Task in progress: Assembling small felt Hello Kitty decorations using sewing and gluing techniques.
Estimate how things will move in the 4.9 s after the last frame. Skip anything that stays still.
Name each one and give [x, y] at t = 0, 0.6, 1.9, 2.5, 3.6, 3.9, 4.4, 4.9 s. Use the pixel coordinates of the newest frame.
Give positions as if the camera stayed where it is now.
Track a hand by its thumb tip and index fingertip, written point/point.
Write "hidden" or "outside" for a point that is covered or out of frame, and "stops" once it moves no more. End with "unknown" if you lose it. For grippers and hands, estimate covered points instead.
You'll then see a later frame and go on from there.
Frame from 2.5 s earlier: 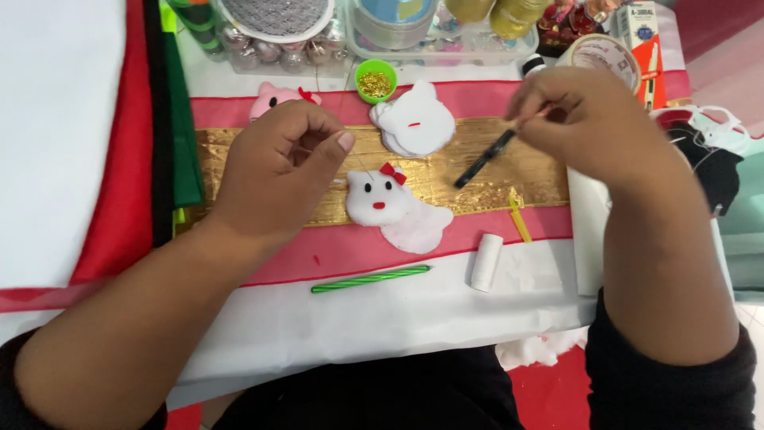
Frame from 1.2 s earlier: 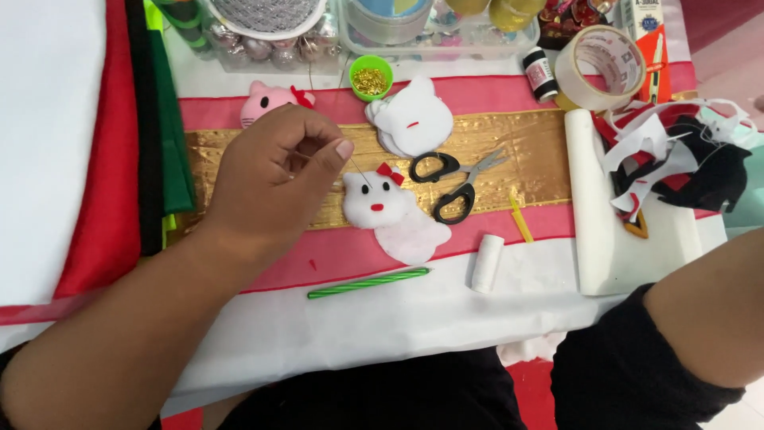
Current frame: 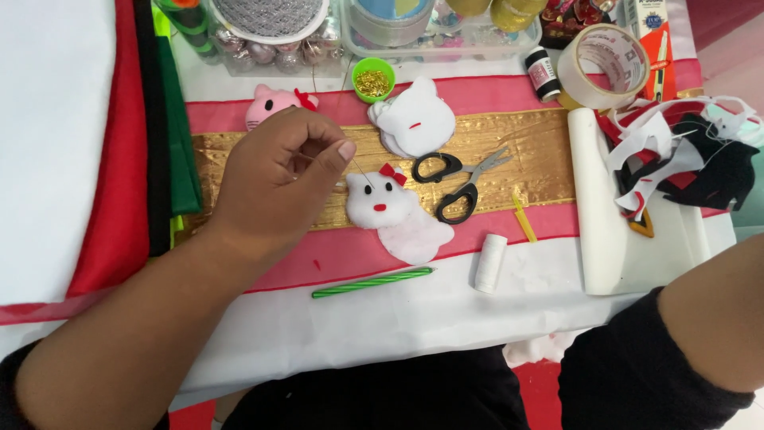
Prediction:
black-handled scissors: [462, 179] [470, 182] [531, 158] [523, 159] stops
green striped pen: [371, 282] [371, 282] [371, 282] [371, 282] [399, 276] [402, 275] [396, 287] [368, 301]
yellow pen cap: [523, 219] [523, 219] [523, 219] [468, 280] [432, 272] [438, 269] [406, 286] [374, 303]
sewing needle: [362, 171] [364, 172] [360, 168] [362, 170] [412, 234] [413, 234] [413, 236] [409, 231]
left hand: [343, 146]/[342, 155] [346, 144]/[342, 157] [343, 142]/[342, 152] [345, 149]/[343, 163] [402, 216]/[403, 220] [404, 217]/[404, 219] [403, 218]/[402, 219] [397, 212]/[398, 217]
right hand: [742, 80]/[732, 91] [485, 209]/[460, 170] [519, 203]/[524, 170] [473, 283]/[476, 268] [457, 271]/[457, 267] [464, 270]/[472, 265] [430, 283]/[431, 277] [388, 305]/[389, 279]

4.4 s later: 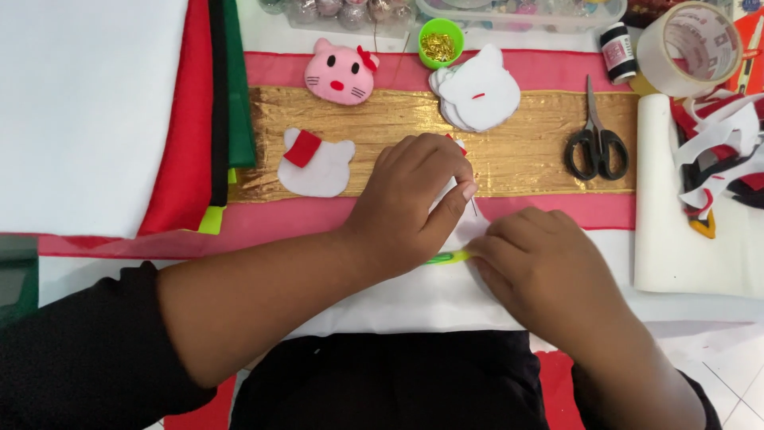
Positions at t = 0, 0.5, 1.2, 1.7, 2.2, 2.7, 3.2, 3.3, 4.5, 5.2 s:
green striped pen: [439, 258] [412, 269] [457, 228] [465, 233] [446, 185] hidden hidden hidden hidden hidden
yellow pen cap: [461, 256] [435, 266] hidden hidden [531, 183] hidden hidden hidden hidden hidden
white thread spool: [560, 251] [560, 251] [560, 251] [560, 251] [560, 251] [560, 251] [560, 251] [560, 251] [582, 40] [580, 37]
sewing needle: [474, 205] [470, 200] [464, 188] [459, 179] [439, 131] hidden hidden hidden hidden [428, 144]
left hand: [465, 185]/[463, 187] [462, 179]/[460, 184] [453, 175]/[438, 164] [449, 171]/[441, 156] [418, 107]/[417, 124] [408, 116]/[405, 133] [405, 116]/[398, 132] [407, 114]/[395, 136] [412, 118]/[403, 136] [417, 121]/[409, 136]
right hand: [474, 257]/[476, 251] [433, 274]/[436, 249] [487, 242]/[490, 228] [568, 210]/[536, 180] [493, 192]/[495, 164] unknown

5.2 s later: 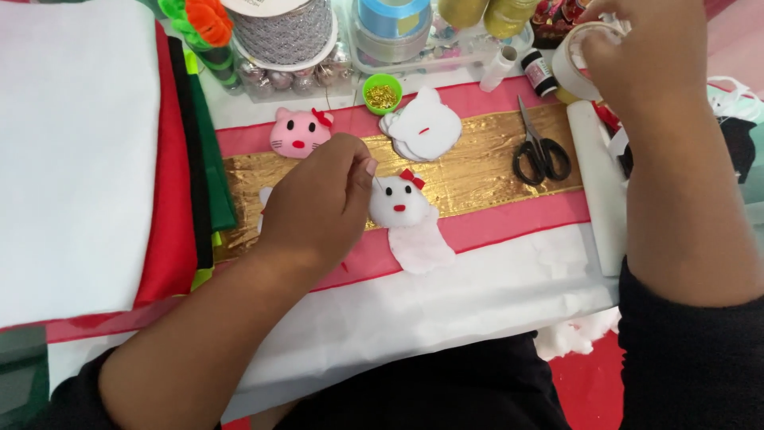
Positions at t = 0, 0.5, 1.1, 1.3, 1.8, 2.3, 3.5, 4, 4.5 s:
white thread spool: [498, 68] [498, 68] [525, 83] [518, 82] [506, 82] stops
black thread spool: [538, 74] [538, 74] [538, 74] [538, 74] [528, 62] [530, 72] [415, 171] [303, 83] [283, 101]
sewing needle: [378, 183] [382, 183] [379, 185] [379, 182] [375, 177] hidden [418, 243] [376, 191] [337, 143]
left hand: [364, 166]/[361, 179] [367, 167]/[365, 179] [365, 171]/[365, 177] [365, 169]/[365, 174] [359, 162]/[360, 170] [369, 173]/[369, 188] [416, 221]/[419, 223] [336, 137]/[343, 141] [320, 127]/[325, 135]
right hand: [600, 38]/[598, 26] [531, 78]/[528, 37] [532, 63]/[521, 50] [523, 74]/[537, 47] [531, 55]/[551, 61] [548, 49]/[552, 44] [437, 197]/[418, 159] [439, 200]/[436, 203] [399, 182]/[391, 182]

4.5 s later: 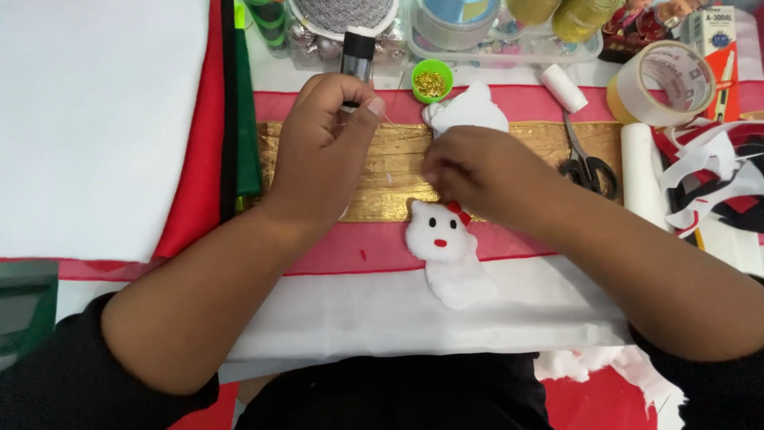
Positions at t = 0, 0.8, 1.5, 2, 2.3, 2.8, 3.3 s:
black thread spool: [356, 63] [332, 51] [311, 92] [317, 92] [319, 92] [326, 99] [327, 100]
sewing needle: [389, 121] [379, 110] [372, 106] [378, 107] [379, 106] [382, 112] [382, 114]
left hand: [375, 100]/[378, 111] [358, 91]/[361, 101] [343, 81]/[346, 87] [347, 81]/[351, 87] [351, 83]/[355, 90] [356, 90]/[361, 97] [358, 92]/[362, 99]
right hand: [439, 173]/[430, 172] [402, 180]/[390, 187] [360, 234]/[376, 245] [364, 269]/[371, 263] [370, 250]/[366, 252] [360, 254]/[375, 249] [358, 256]/[367, 256]

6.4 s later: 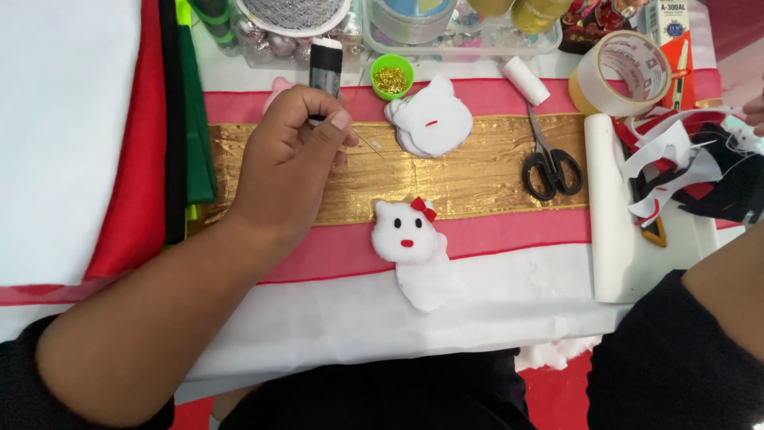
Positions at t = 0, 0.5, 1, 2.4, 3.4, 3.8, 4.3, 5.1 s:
black thread spool: [323, 72] [327, 72] [332, 78] [315, 70] [341, 95] [342, 93] [350, 100] [350, 97]
left hand: [341, 117]/[346, 128] [342, 117]/[347, 129] [348, 122]/[353, 133] [336, 112]/[339, 121] [352, 135]/[361, 142] [353, 136]/[358, 146] [362, 138]/[366, 146] [363, 137]/[367, 146]

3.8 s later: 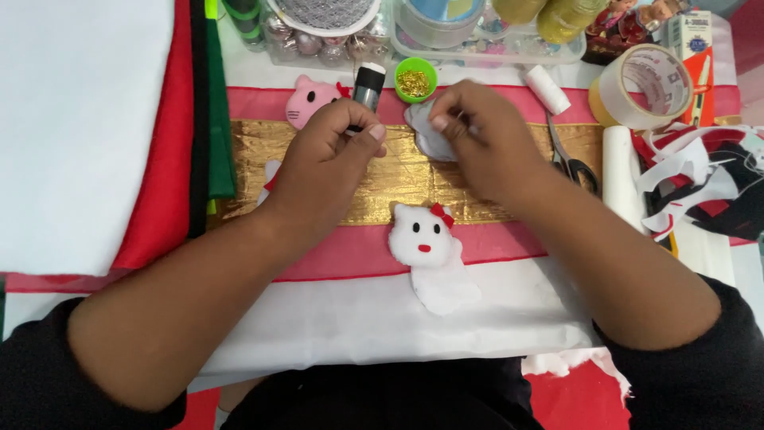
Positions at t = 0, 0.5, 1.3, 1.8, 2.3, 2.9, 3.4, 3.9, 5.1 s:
black thread spool: [368, 91] [374, 99] stops
stack of white felt cutouts: [434, 127] [434, 127] [458, 127] [456, 130] [510, 95] [486, 94] [485, 81] stops
right hand: [439, 121]/[438, 120] [746, 113]/[730, 115] [456, 144]/[468, 64] [455, 151]/[457, 58] [526, 91]/[521, 36] [478, 96]/[502, 46] [454, 134]/[451, 124] [452, 126]/[453, 118] [442, 100]/[441, 82]

